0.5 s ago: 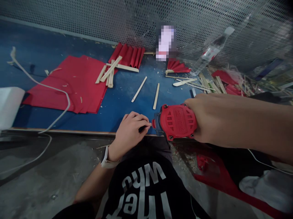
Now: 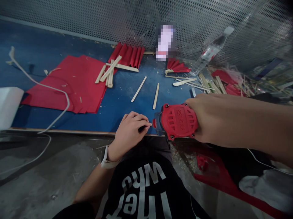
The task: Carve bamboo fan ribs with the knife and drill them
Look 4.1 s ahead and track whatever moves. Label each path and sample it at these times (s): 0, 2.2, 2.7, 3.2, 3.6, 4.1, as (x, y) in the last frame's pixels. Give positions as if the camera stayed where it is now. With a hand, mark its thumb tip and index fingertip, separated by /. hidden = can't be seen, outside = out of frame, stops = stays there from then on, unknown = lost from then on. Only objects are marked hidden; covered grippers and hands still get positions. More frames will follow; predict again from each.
red and black cordless drill: (178, 121) hidden hidden (222, 88) stops
long thin bamboo strip: hidden (167, 126) (168, 125) (168, 126) (165, 126) (148, 129)
left hand: (146, 125)/(150, 127) (149, 125)/(149, 127) (149, 124)/(150, 125) (149, 124)/(149, 125) (149, 124)/(150, 126) (133, 127)/(134, 129)

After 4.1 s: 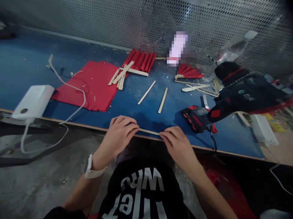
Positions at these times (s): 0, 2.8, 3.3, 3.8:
red and black cordless drill: (240, 96) (240, 96) (238, 97) (226, 136)
long thin bamboo strip: (150, 132) (167, 129) (169, 126) (166, 128)
left hand: (136, 128)/(137, 129) (151, 120)/(152, 121) (151, 123)/(151, 124) (156, 125)/(155, 126)
right hand: (161, 135)/(158, 135) (216, 124)/(245, 118) (211, 99)/(207, 100) (212, 150)/(220, 149)

